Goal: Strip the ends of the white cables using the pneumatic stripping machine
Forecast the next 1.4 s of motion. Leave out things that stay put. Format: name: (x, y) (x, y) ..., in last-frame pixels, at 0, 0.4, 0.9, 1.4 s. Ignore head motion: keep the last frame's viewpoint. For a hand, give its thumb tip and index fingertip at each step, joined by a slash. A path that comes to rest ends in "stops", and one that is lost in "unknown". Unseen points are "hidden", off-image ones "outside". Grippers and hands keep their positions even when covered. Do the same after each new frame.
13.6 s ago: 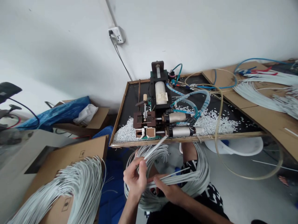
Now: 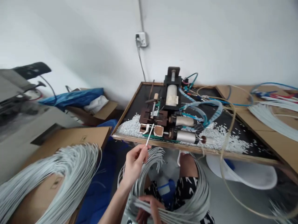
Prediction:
single white cable: (149, 138) (149, 132) (149, 136) (170, 159)
left hand: (149, 146)/(151, 149) (151, 137)/(153, 140) (150, 137)/(151, 137) (158, 172)/(158, 164)

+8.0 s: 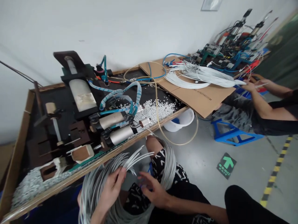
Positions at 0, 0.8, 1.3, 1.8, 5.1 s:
coiled bundle of white cables: (119, 177) (129, 211) outside outside (135, 189)
single white cable: hidden (100, 187) (68, 185) (70, 182) hidden
left hand: (126, 169)/(124, 180) (92, 212)/(108, 211) (55, 212)/(82, 199) (72, 192)/(88, 201) unknown
right hand: (140, 187)/(138, 171) (126, 193)/(113, 198) (125, 204)/(119, 209) (127, 203)/(124, 201) (126, 185)/(118, 213)

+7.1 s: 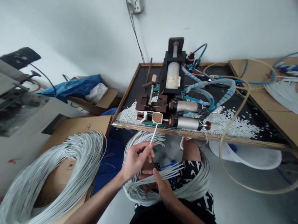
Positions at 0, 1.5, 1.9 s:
coiled bundle of white cables: (151, 180) (153, 175) (154, 173)
single white cable: (153, 136) (147, 126) (146, 124)
left hand: (152, 145)/(155, 148) (146, 138)/(151, 139) (147, 132)/(152, 136)
right hand: (155, 167)/(142, 173) (166, 159)/(157, 163) (167, 159)/(158, 163)

